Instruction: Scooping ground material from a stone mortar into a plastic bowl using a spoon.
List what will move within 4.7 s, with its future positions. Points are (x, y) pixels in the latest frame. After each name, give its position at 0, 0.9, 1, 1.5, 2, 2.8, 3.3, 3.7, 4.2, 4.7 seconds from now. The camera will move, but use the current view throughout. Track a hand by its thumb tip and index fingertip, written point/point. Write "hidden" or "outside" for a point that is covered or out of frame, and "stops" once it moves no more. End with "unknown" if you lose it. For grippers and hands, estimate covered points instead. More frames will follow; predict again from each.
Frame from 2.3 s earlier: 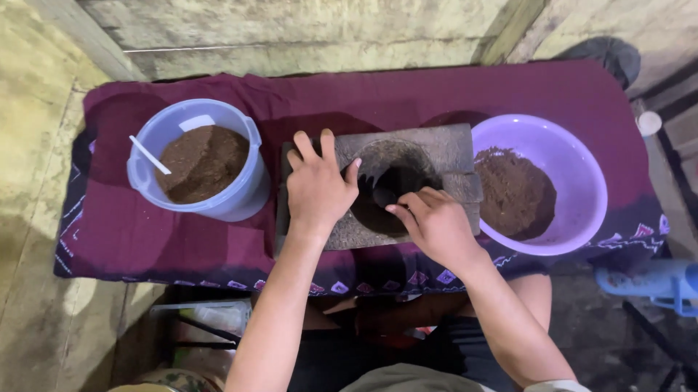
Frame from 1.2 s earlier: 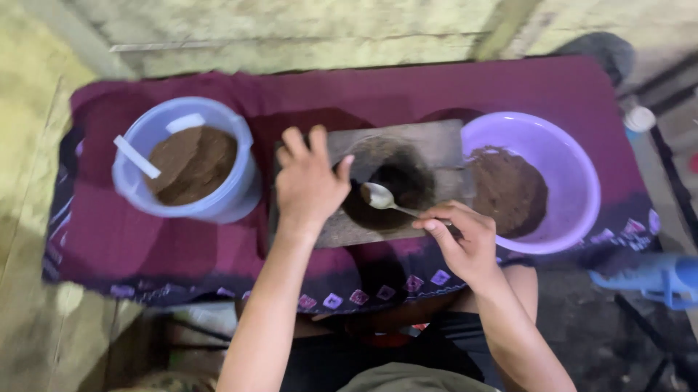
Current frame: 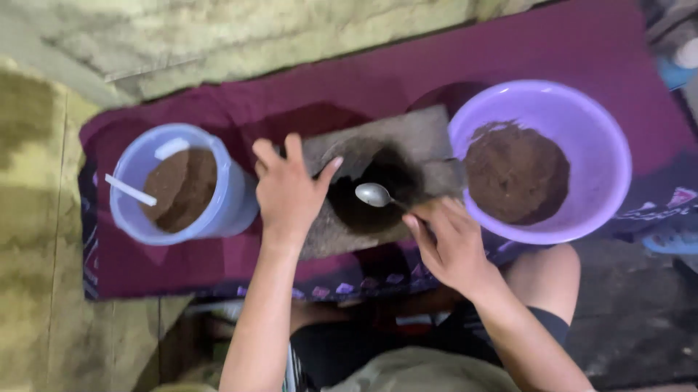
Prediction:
metal spoon: (393, 203) (370, 201) (376, 194) (378, 183) (391, 180) (369, 190) (382, 188) (377, 203) (379, 197) (380, 209)
right hand: (410, 217)/(409, 218) (381, 200)/(380, 199) (385, 197)/(384, 195) (394, 199)/(387, 195) (402, 198)/(399, 192) (382, 208)/(378, 202) (389, 205)/(388, 203) (379, 226)/(383, 218) (386, 216)/(393, 211) (382, 227)/(390, 226)

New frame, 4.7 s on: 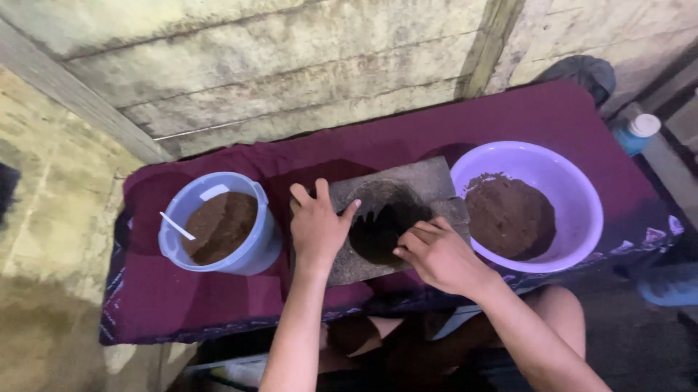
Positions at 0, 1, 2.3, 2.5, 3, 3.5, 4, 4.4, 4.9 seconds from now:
metal spoon: (395, 236) (436, 225) (386, 240) (391, 238) (382, 253) (399, 238) (400, 224) (390, 220) (390, 237)
right hand: (397, 251)/(404, 251) (482, 217)/(463, 225) (396, 249)/(397, 247) (397, 244)/(398, 246) (400, 255)/(398, 261) (417, 239)/(412, 239) (412, 238)/(410, 238) (406, 230)/(402, 230) (397, 257)/(397, 254)

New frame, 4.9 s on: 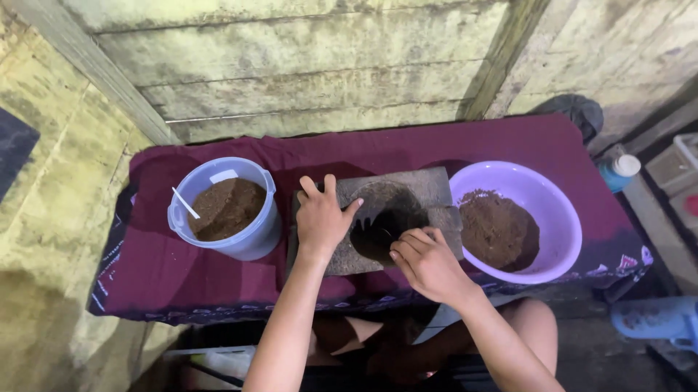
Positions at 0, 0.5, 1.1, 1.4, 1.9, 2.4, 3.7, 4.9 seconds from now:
metal spoon: (388, 234) (396, 246) (523, 210) (517, 208) (525, 207) (542, 222) (548, 236) (581, 269)
purple plastic bowl: (513, 222) (513, 222) (513, 222) (513, 222) (513, 222) (513, 222) (513, 222) (519, 249)
left hand: (359, 202)/(327, 185) (365, 202)/(330, 187) (361, 200)/(325, 183) (360, 194)/(324, 178) (361, 189)/(324, 174) (351, 179)/(321, 161) (369, 184)/(362, 194) (497, 290)/(467, 264)
right hand: (393, 253)/(393, 250) (410, 242)/(406, 254) (554, 217)/(540, 221) (519, 221)/(519, 220) (536, 223)/(532, 213) (554, 239)/(550, 231) (563, 252)/(551, 247) (624, 289)/(610, 280)

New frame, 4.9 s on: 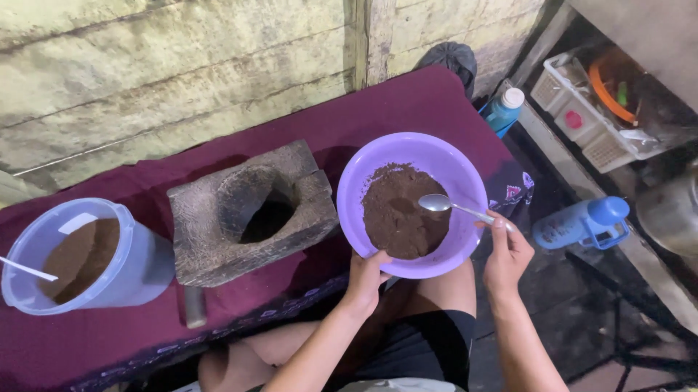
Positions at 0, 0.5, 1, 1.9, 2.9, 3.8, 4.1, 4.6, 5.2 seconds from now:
metal spoon: (462, 209) (463, 284) (404, 317) (366, 284) (414, 233) (371, 287) (342, 308) (319, 297) (311, 284)
purple plastic bowl: (411, 205) (422, 291) (381, 303) (358, 300) (387, 271) (378, 297) (362, 307) (353, 309) (350, 306)
left hand: (395, 253)/(371, 234) (366, 339)/(365, 293) (329, 359)/(329, 338) (313, 362)/(311, 342) (342, 331)/(326, 334) (334, 364)/(326, 353) (323, 377)/(315, 366) (314, 374)/(309, 339) (305, 372)/(289, 319)
right hand: (498, 217)/(487, 212) (510, 274)/(492, 285) (438, 296)/(440, 296) (402, 290)/(394, 278) (444, 277)/(422, 252) (404, 302)/(387, 284) (377, 309)/(365, 301) (363, 299)/(354, 287) (365, 282)/(361, 276)

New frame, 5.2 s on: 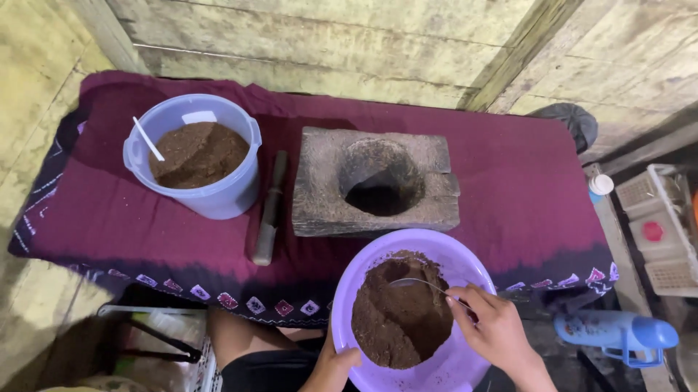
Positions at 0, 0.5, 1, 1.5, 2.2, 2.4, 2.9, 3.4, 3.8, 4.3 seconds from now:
metal spoon: (428, 284) (470, 255) (461, 205) (459, 205) (513, 203) (505, 208) (485, 211) (501, 205) stops
purple plastic bowl: (414, 316) (415, 316) (411, 315) (397, 319) (401, 319) (405, 319) (415, 316) (443, 304) (507, 302) (512, 301)
left hand: (356, 360)/(344, 300) (352, 360)/(352, 316) (350, 359)/(349, 327) (337, 364)/(337, 340) (342, 363)/(343, 345) (347, 361)/(349, 332) (354, 357)/(354, 327) (377, 342)/(380, 316) (447, 321)/(444, 294) (423, 324)/(428, 327)
right hand: (453, 302)/(451, 295) (489, 263)/(480, 260) (480, 211)/(468, 208) (478, 208)/(466, 207) (524, 223)/(520, 212) (513, 229)/(512, 218) (478, 238)/(481, 223) (523, 343)/(503, 319) (550, 371)/(539, 351) (567, 384)/(561, 362)

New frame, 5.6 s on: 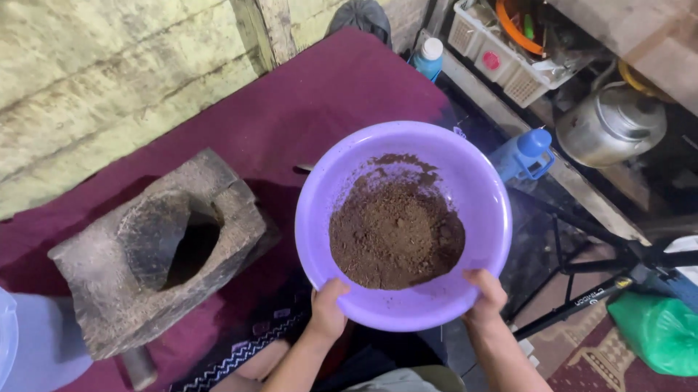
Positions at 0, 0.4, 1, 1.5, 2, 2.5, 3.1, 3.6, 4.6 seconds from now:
purple plastic bowl: (402, 225) (403, 223) (403, 225) (390, 225) (358, 260) (303, 322) (288, 313) (283, 339) (257, 371)
left hand: (344, 287)/(335, 300) (345, 283)/(335, 292) (341, 295)/(337, 286) (350, 300)/(341, 274) (298, 330)/(311, 296) (233, 383)/(256, 356) outside/(239, 354) outside outside
right hand: (467, 275)/(460, 233) (466, 271)/(456, 235) (447, 264)/(444, 243) (451, 259)/(450, 234) (442, 238)/(413, 207) (327, 237)/(316, 243) (287, 283)/(271, 270) (269, 298)/(266, 299) (245, 327)/(231, 335)

